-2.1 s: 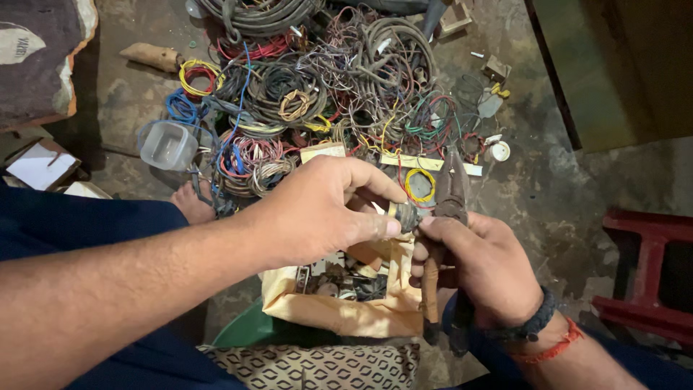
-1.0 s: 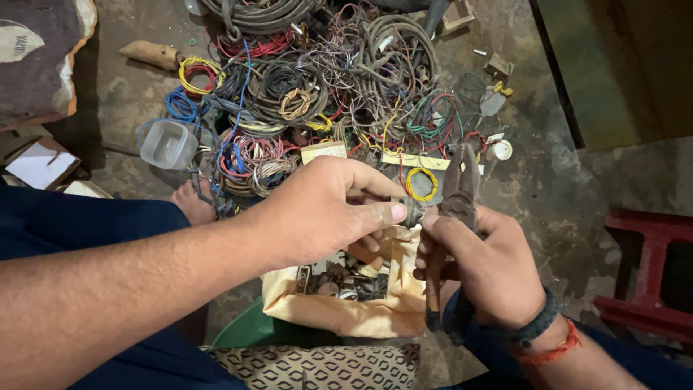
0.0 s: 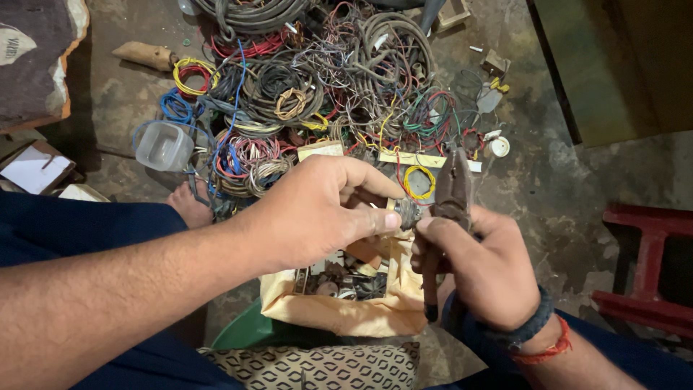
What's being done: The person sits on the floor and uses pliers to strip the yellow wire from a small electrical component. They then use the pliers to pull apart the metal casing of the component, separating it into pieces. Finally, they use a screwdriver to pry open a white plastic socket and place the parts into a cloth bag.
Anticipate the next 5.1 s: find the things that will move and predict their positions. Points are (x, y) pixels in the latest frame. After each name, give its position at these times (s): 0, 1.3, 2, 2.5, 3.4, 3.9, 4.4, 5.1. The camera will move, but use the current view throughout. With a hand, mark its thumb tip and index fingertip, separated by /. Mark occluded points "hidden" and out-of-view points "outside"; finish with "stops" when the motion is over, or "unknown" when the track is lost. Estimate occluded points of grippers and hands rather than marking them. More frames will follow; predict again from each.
rusty pliers with taped handles: (450, 217) (455, 219) (435, 259) (431, 261) (439, 243) (441, 238) (430, 245) (434, 243)
small round metal bulb-holder component: (407, 213) (408, 212) (414, 223) (416, 231) (406, 198) (404, 199) (408, 210) (413, 188)
left hand: (395, 220)/(406, 208) (403, 202)/(403, 211) (395, 243)/(413, 210) (404, 248)/(418, 217) (403, 230)/(393, 206) (395, 204)/(401, 209) (394, 212)/(396, 210) (394, 193)/(391, 198)
right hand: (430, 223)/(420, 234) (435, 217)/(422, 226) (434, 224)/(414, 245) (431, 224)/(407, 239) (432, 212)/(410, 228) (426, 212)/(418, 238) (425, 217)/(405, 233) (429, 200)/(408, 209)

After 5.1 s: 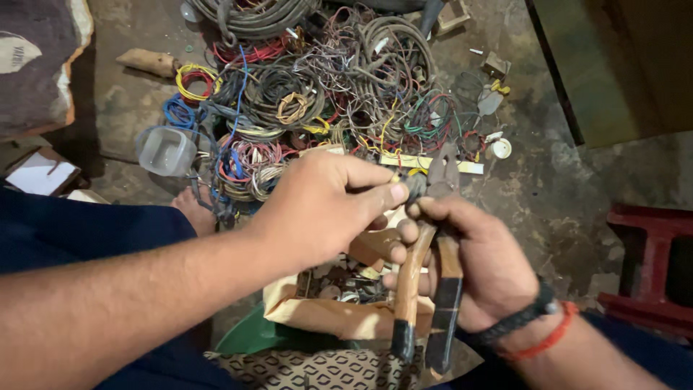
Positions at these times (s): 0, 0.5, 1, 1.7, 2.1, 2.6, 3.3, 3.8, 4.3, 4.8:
rusty pliers with taped handles: (435, 244) (412, 262) (421, 257) (428, 248) (429, 252) (430, 253) (429, 257) (426, 263) (427, 255) (425, 228)
small round metal bulb-holder component: (414, 188) (384, 162) (389, 168) (394, 174) (399, 173) (395, 175) (398, 177) (396, 178) (382, 186) (378, 198)
left hand: (395, 194)/(392, 198) (371, 150)/(380, 160) (380, 159)/(390, 166) (385, 166)/(390, 178) (388, 167)/(394, 172) (387, 164)/(391, 174) (389, 171)/(396, 177) (392, 167)/(397, 175) (385, 170)/(376, 182) (388, 181)/(370, 196)
right hand: (430, 201)/(409, 209) (423, 325)/(386, 238) (436, 315)/(403, 223) (443, 299)/(407, 226) (447, 309)/(420, 226) (448, 316)/(415, 220) (449, 320)/(407, 236) (454, 333)/(405, 240) (452, 309)/(414, 219) (452, 281)/(431, 194)

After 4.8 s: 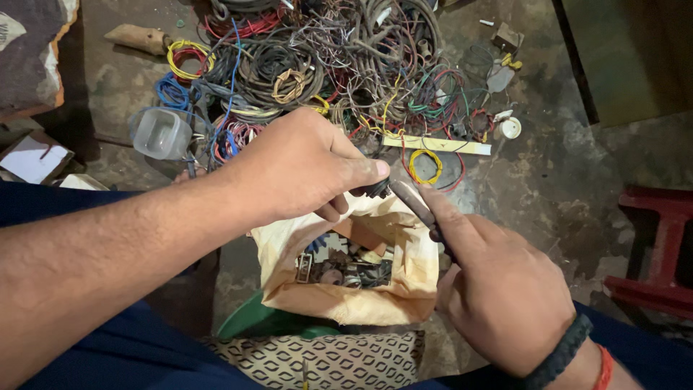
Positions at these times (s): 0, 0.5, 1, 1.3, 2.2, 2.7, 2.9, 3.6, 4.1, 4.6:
rusty pliers with taped handles: (424, 217) (408, 213) (403, 213) (400, 210) (411, 264) (468, 237) (502, 204) (397, 236) (399, 233) (404, 227)
small round metal bulb-holder component: (375, 186) (367, 193) (363, 196) (362, 193) (364, 181) (365, 185) (339, 180) (352, 156) (353, 152) (360, 153)
left hand: (384, 168)/(367, 184) (378, 178)/(359, 193) (369, 182)/(345, 198) (368, 179)/(356, 192) (376, 161)/(374, 175) (371, 151)/(381, 172) (349, 143)/(366, 173) (352, 133)/(367, 147) (354, 120)/(368, 138) (360, 124)/(372, 138)
right hand: (453, 270)/(431, 181) (452, 270)/(421, 185) (442, 274)/(413, 191) (442, 274)/(414, 195) (436, 285)/(388, 239) (467, 246)/(435, 191) (506, 202)/(469, 172) (436, 320)/(393, 246) (424, 310)/(396, 231) (430, 304)/(402, 219)

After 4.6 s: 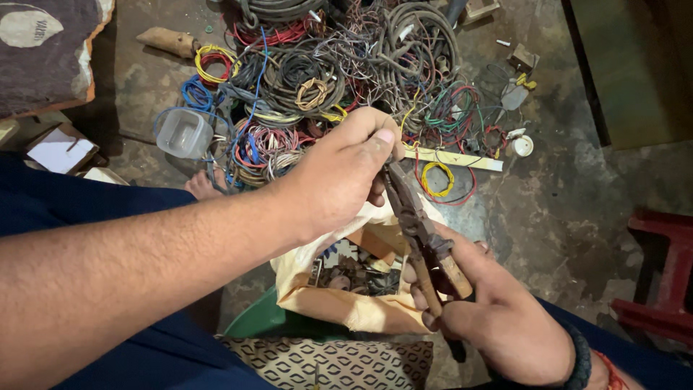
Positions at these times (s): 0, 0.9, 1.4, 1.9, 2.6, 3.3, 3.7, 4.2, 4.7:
rusty pliers with taped handles: (423, 238) (435, 234) (439, 233) (444, 231) (439, 234) stops
small round metal bulb-holder component: (387, 164) (388, 165) (397, 154) (391, 161) (394, 162) (390, 161) (394, 154) stops
left hand: (389, 135)/(399, 149) (405, 140)/(406, 146) (398, 128)/(410, 138) (401, 127)/(387, 143) (404, 131)/(389, 147) (403, 130)/(398, 147) (400, 126)/(408, 137) (399, 130)/(414, 134) (404, 126)/(414, 133)
right hand: (446, 318)/(421, 230) (459, 291)/(432, 202) (461, 317)/(431, 234) (457, 307)/(442, 205) (460, 299)/(438, 203) (455, 301)/(426, 209) (448, 308)/(434, 219) (454, 329)/(429, 228) (447, 314)/(436, 227)

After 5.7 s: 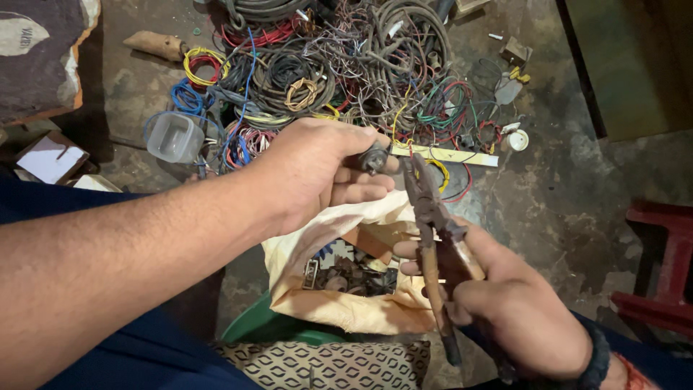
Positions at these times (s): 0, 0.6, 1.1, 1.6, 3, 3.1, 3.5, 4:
rusty pliers with taped handles: (439, 233) (476, 208) (487, 198) (493, 208) (487, 209) (489, 215) (498, 231) (480, 235)
left hand: (367, 131)/(382, 146) (367, 249)/(344, 249) (267, 226)/(258, 219) (188, 193)/(178, 180) (263, 188)/(261, 196) (296, 173)/(295, 184) (336, 177)/(322, 141) (320, 176)/(308, 144)
right hand: (458, 304)/(422, 228) (495, 274)/(451, 210) (508, 263)/(461, 199) (520, 278)/(469, 209) (511, 283)/(468, 219) (513, 290)/(469, 226) (535, 328)/(480, 247) (514, 325)/(474, 251)

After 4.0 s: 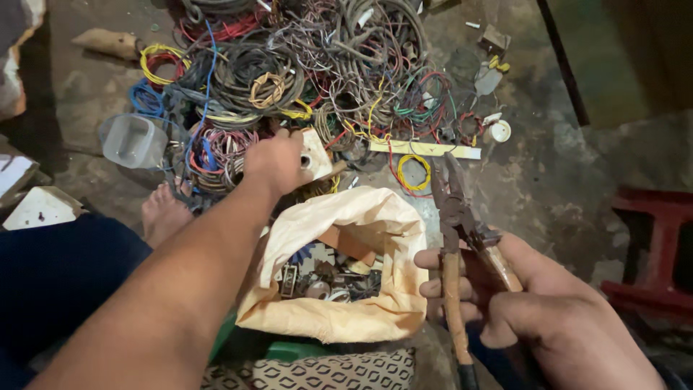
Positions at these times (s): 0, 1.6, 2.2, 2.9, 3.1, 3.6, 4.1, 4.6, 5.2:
rusty pliers with taped handles: (465, 236) hidden hidden (545, 194) (487, 210) (389, 286) (373, 315) (363, 347) (344, 327)
white square plastic lamp socket: (310, 157) hidden (478, 150) (462, 203) (384, 181) (335, 165) (336, 170) stops
left hand: (306, 176)/(294, 144) (87, 254)/(68, 251) outside (458, 146)/(451, 148) (377, 129)/(383, 134) (332, 133)/(336, 135) (343, 134)/(338, 134) (349, 135)/(339, 138) (354, 142)/(341, 141)

